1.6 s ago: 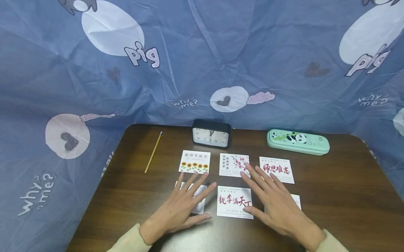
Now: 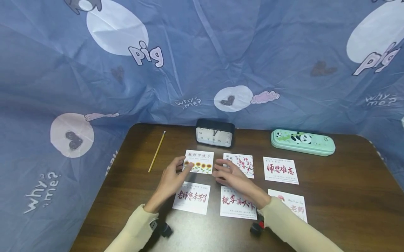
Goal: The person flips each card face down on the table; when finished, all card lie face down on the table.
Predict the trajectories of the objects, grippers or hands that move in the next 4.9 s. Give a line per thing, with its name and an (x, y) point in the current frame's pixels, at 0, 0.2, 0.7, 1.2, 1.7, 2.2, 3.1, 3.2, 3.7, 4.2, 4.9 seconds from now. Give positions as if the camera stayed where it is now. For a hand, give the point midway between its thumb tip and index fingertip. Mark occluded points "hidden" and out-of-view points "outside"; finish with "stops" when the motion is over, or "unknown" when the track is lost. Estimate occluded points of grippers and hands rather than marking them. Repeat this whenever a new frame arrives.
left hand: (188, 159) (188, 160) (188, 160) (193, 162) (199, 162) (199, 157) (184, 160) (184, 160) (183, 160) (184, 160) (192, 166)
right hand: (212, 164) (211, 164) (213, 162) (215, 158) (210, 157) (210, 155) (211, 160) (211, 159) (210, 157) (211, 155) (222, 163)

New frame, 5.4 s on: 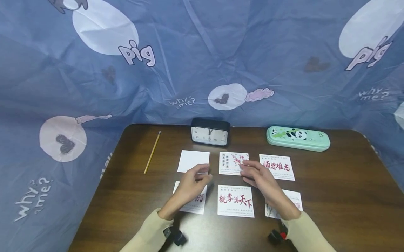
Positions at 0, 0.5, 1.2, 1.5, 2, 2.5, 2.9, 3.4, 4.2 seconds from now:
left hand: (208, 168) (216, 166) (219, 167) (220, 167) (219, 164) (220, 165) (223, 167) (230, 162) (222, 161)
right hand: (239, 163) (249, 163) (248, 165) (248, 165) (249, 164) (249, 164) (252, 160) (237, 160) (239, 161)

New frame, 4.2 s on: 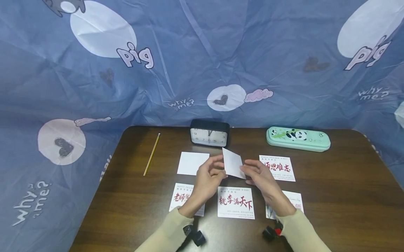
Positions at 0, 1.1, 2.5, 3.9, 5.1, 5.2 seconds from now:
left hand: (221, 162) (219, 165) (231, 164) (263, 170) stops
right hand: (239, 162) (244, 163) (264, 156) (290, 168) stops

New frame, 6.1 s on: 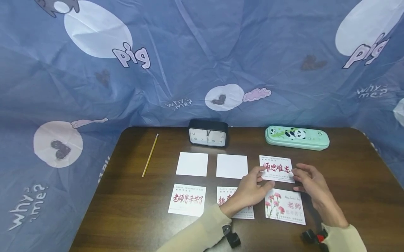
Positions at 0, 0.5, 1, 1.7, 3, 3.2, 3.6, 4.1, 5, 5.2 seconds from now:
left hand: (264, 172) (265, 173) (265, 173) (267, 163) (256, 167) (257, 168) (259, 169) (259, 168) (247, 168) (234, 169)
right hand: (288, 164) (289, 165) (293, 163) (277, 161) (280, 166) (281, 167) (283, 168) (283, 168) (270, 170) (258, 173)

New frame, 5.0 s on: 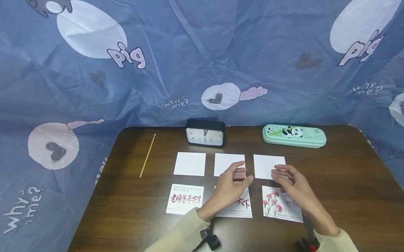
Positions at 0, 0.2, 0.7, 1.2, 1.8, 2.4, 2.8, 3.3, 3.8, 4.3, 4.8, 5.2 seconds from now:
red calligraphy card reading 老师您辛苦了: (185, 200) (185, 200) (185, 200) (185, 200) (185, 200) (187, 203) (188, 204) (195, 203) (194, 198) (189, 197) (187, 199) (186, 200)
left hand: (244, 167) (231, 168) (192, 180) (169, 187) (168, 190) (173, 193) (188, 199) (193, 200) (179, 196) (170, 196) stops
right hand: (268, 168) (255, 172) (220, 190) (202, 202) (201, 200) (207, 193) (198, 197) (198, 194) (201, 193) (205, 192) (204, 194) (202, 194)

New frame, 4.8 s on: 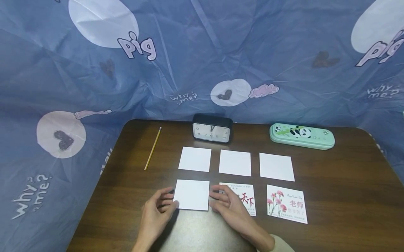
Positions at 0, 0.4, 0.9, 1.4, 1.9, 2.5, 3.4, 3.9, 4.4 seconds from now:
left hand: (175, 192) (175, 191) (173, 191) (185, 189) (210, 194) (217, 195) (221, 197) (222, 198) (229, 199)
right hand: (208, 190) (207, 190) (210, 190) (227, 184) (248, 186) (258, 190) (256, 192) (258, 190) (248, 189)

